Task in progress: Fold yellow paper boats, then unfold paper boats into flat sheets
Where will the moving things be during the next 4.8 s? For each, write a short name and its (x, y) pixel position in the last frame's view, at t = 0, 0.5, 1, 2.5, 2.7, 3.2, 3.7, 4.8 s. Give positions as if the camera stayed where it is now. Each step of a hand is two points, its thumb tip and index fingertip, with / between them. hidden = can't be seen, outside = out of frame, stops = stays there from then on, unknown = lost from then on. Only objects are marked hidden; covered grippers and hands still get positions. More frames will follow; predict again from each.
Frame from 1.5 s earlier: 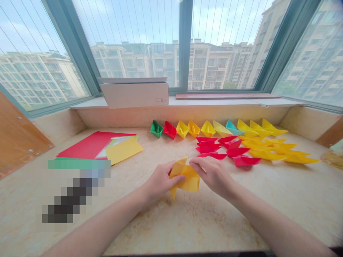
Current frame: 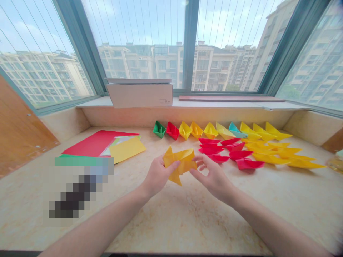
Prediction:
yellow folded paper boat: (180, 163) (182, 162) (186, 164) (178, 162) (177, 162) (182, 169) (183, 168) (188, 178)
left hand: (182, 161)/(180, 160) (186, 165)/(186, 165) (186, 169)/(186, 167) (182, 162)/(182, 163) (181, 162)/(181, 161) (181, 169)/(182, 169) (181, 170)/(182, 170) (188, 181)/(188, 179)
right hand: (192, 170)/(191, 161) (197, 165)/(195, 163) (193, 170)/(191, 163) (186, 186)/(180, 168) (189, 183)/(181, 169) (198, 173)/(191, 168) (197, 172)/(191, 169) (197, 170)/(195, 172)

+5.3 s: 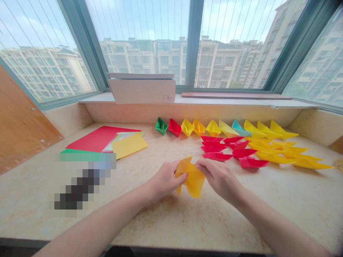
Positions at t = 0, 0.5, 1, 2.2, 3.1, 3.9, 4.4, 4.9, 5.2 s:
yellow folded paper boat: (190, 176) (187, 169) (188, 173) (192, 179) (194, 180) (189, 172) (190, 178) stops
left hand: (190, 176)/(189, 176) (186, 167)/(185, 170) (188, 173)/(188, 174) (194, 178)/(191, 183) (197, 176)/(194, 181) (193, 167)/(193, 173) (198, 174)/(195, 180) (193, 173)/(191, 179) (191, 176)/(190, 182)
right hand: (200, 167)/(195, 167) (200, 171)/(190, 156) (202, 169)/(192, 164) (193, 166)/(191, 166) (195, 161)/(196, 170) (198, 155)/(189, 153) (193, 160)/(188, 155) (193, 163)/(190, 156) (193, 161)/(194, 159)

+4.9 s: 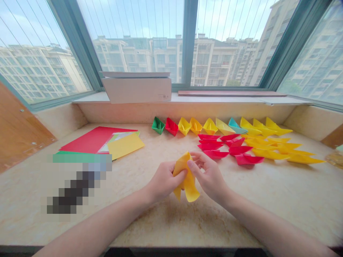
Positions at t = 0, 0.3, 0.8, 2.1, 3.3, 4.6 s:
yellow folded paper boat: (186, 176) (187, 177) (187, 179) (192, 170) (191, 174) (189, 169)
left hand: (190, 172)/(187, 178) (188, 175)/(187, 181) (188, 177)/(185, 184) (200, 163)/(196, 166) (193, 166)/(193, 172) (193, 160)/(192, 165)
right hand: (189, 162)/(187, 155) (190, 160)/(190, 158) (189, 162)/(189, 164) (199, 151)/(196, 153) (196, 156)/(194, 154) (194, 157)/(193, 146)

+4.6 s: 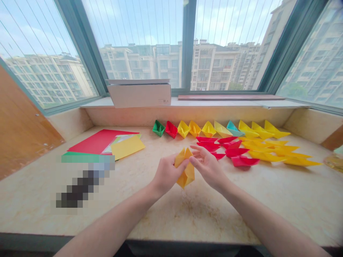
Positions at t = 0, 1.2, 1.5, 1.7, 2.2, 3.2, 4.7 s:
yellow folded paper boat: (185, 168) (178, 155) (177, 155) (177, 155) (177, 155) (186, 156) (181, 196)
left hand: (189, 161)/(188, 165) (176, 146)/(175, 147) (176, 146)/(175, 148) (176, 146)/(175, 148) (175, 146)/(174, 148) (177, 146)/(177, 151) (173, 209)/(177, 199)
right hand: (189, 157)/(189, 147) (190, 157)/(185, 151) (189, 161)/(186, 151) (190, 160)/(186, 153) (189, 163)/(187, 156) (193, 157)/(193, 159) (191, 204)/(189, 202)

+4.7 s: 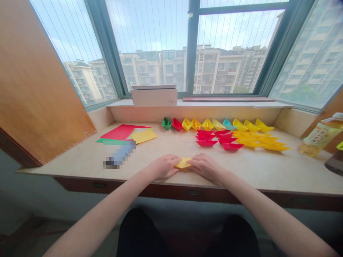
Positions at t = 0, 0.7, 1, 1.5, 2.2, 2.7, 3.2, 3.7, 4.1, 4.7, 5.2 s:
yellow folded paper boat: (184, 163) (184, 160) (184, 160) (184, 157) (188, 138) (189, 140) (190, 142) (191, 144) (190, 141) (190, 139) (190, 138)
left hand: (179, 170)/(181, 165) (179, 158)/(179, 161) (179, 159)/(178, 163) (182, 159)/(182, 156) (185, 136)/(185, 142) (184, 138)/(184, 146) (184, 141)/(187, 144) (188, 142)/(189, 149) (186, 137)/(188, 145) (185, 137)/(188, 143) (187, 138)/(190, 143)
right hand: (191, 168)/(189, 168) (190, 159)/(194, 165) (190, 161)/(190, 158) (190, 157)/(189, 158) (194, 136)/(195, 138) (194, 137)/(195, 140) (192, 142)/(192, 144) (193, 140)/(194, 147) (193, 135)/(193, 142) (195, 134)/(193, 136) (197, 133)/(195, 136)

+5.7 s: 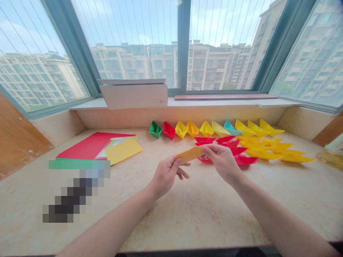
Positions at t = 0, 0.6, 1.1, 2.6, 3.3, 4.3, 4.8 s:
yellow folded paper boat: (189, 155) (188, 153) (186, 163) (186, 166) (187, 168) (184, 170) (181, 162)
left hand: (183, 157)/(187, 159) (184, 159)/(186, 159) (193, 173)/(186, 152) (188, 170)/(184, 151) (180, 172)/(185, 169) (177, 170)/(177, 175) (173, 164)/(175, 163)
right hand: (202, 147)/(198, 150) (202, 149)/(201, 145) (196, 154)/(195, 154) (197, 165)/(186, 161) (197, 167)/(191, 168) (194, 169)/(194, 174) (191, 166)/(188, 157)

